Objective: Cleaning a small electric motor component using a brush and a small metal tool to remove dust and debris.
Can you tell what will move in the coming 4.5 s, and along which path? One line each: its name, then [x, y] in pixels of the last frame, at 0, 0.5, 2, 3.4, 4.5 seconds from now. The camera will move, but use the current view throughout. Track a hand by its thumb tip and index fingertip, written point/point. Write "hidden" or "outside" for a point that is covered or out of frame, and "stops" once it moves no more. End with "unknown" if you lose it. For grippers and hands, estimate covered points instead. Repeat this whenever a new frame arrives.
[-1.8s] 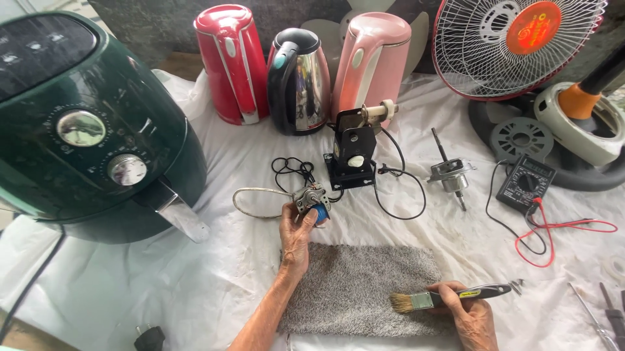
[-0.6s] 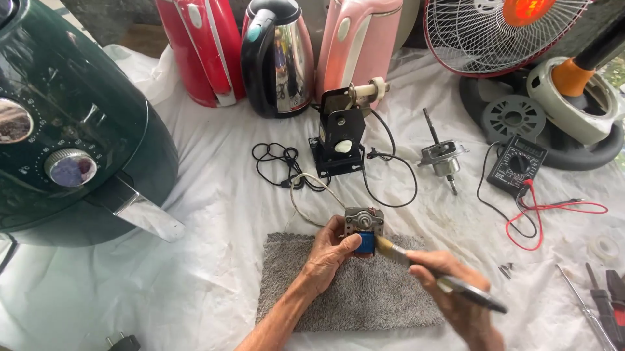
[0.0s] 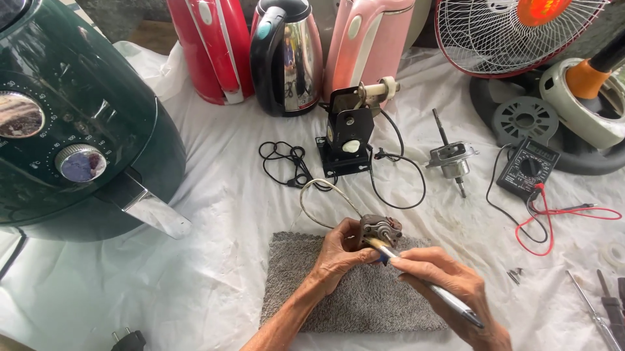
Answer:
small motor with blue coil and white wire: [380, 234] [380, 232] [373, 228] [379, 239] [389, 243]
paintbrush with black handle: [422, 280] [411, 285] [434, 275] [409, 232] [476, 229]
left hand: [379, 252]/[370, 233] [379, 253]/[368, 235] [370, 239]/[365, 225] [379, 246]/[374, 231] [387, 263]/[376, 239]
right hand: [400, 278]/[391, 264] [394, 276]/[386, 263] [414, 276]/[407, 263] [392, 239]/[394, 225] [471, 221]/[448, 221]

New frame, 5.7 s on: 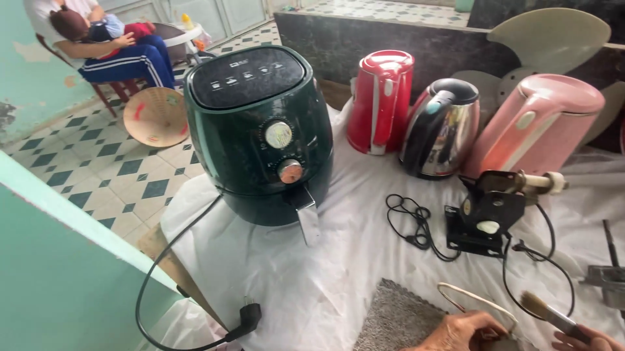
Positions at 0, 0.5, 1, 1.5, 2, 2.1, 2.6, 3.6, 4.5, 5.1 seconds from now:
small motor with blue coil and white wire: [500, 344] [508, 346] [517, 348] [526, 350] outside outside outside outside stops
paintbrush with black handle: hidden hidden hidden outside outside outside [621, 349] outside outside outside

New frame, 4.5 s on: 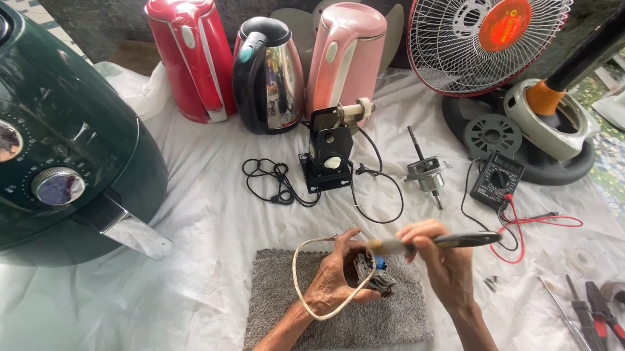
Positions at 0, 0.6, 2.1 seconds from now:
small motor with blue coil and white wire: [374, 272] [374, 268] [409, 259]
paintbrush with black handle: [435, 243] [418, 244] [462, 267]
left hand: [380, 295]/[359, 229] [379, 289]/[364, 233] outside
right hand: [399, 245]/[393, 248] [417, 247]/[427, 220] outside

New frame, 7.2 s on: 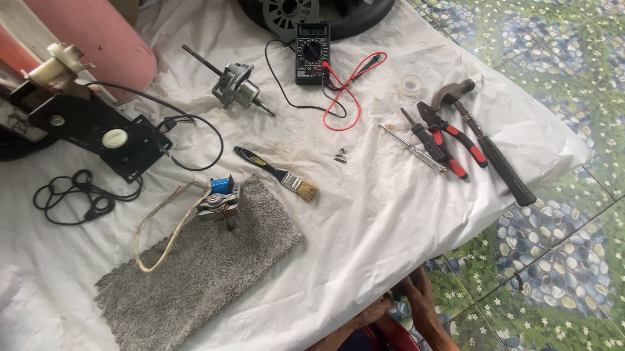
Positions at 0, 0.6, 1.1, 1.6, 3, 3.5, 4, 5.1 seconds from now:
small motor with blue coil and white wire: [220, 200] [220, 200] [220, 200] [222, 209] [244, 193] [246, 184] [238, 211] [232, 209]
paintbrush with black handle: [276, 174] [276, 174] [276, 174] [270, 182] [266, 148] [266, 148] [249, 152] [187, 180]

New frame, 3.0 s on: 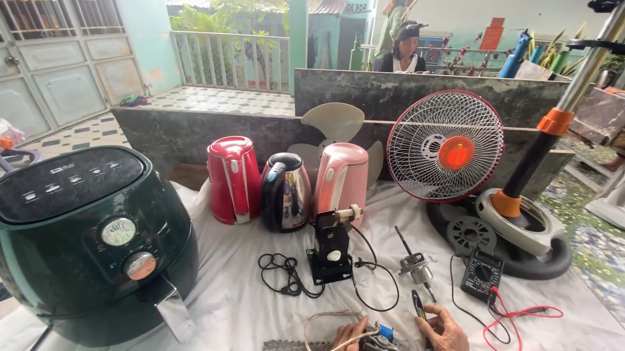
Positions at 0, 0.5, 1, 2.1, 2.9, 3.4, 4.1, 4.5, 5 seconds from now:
small motor with blue coil and white wire: [380, 339] [376, 332] outside [386, 348] stops
paintbrush with black handle: [423, 314] [424, 314] [441, 315] [418, 312] outside stops
black motor bracket assembly with cord: [332, 247] [332, 247] [332, 247] [332, 247] [332, 247] [332, 247] [332, 247] [323, 245] [310, 247]
silver motor rotor with long shaft: [417, 268] [417, 268] [417, 268] [417, 268] [417, 268] [412, 264] [405, 255] stops
left hand: [356, 333]/[365, 315] [372, 331]/[369, 309] outside/[377, 333] outside/[375, 331] outside/[376, 331] outside/[376, 332] outside/[374, 328] outside/[374, 327] outside/[375, 327]
right hand: [415, 316]/[421, 310] [420, 316]/[426, 318] [454, 306]/[447, 308] [416, 307]/[419, 297] [426, 340]/[429, 326] [423, 287]/[430, 285] [334, 244]/[321, 204] [324, 244]/[322, 216] [337, 236]/[329, 202]

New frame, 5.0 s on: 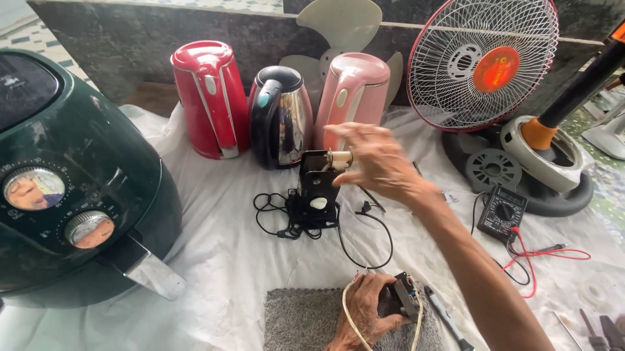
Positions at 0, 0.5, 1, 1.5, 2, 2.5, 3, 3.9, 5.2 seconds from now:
small motor with blue coil and white wire: [403, 295] [404, 291] [402, 295] [403, 295] [405, 295] [405, 295] [404, 293] [398, 293] [421, 209]
silver motor rotor with long shaft: [442, 203] [442, 203] [442, 203] [442, 203] [442, 203] [443, 206] [442, 202] [450, 213] [450, 213]
left hand: [409, 316]/[393, 280] [412, 314]/[393, 278] [414, 315]/[392, 282] [406, 313]/[392, 281] [406, 318]/[393, 283] [403, 317]/[392, 280] [405, 315]/[393, 280] [410, 312]/[394, 282] [376, 279]/[372, 269]
right hand: [354, 179]/[347, 134] [365, 202]/[365, 202] [340, 169]/[338, 162] [345, 182]/[336, 173] [395, 192]/[388, 181] [421, 206]/[454, 170] [421, 211]/[446, 178] [411, 336]/[397, 314] [422, 173]/[421, 180]

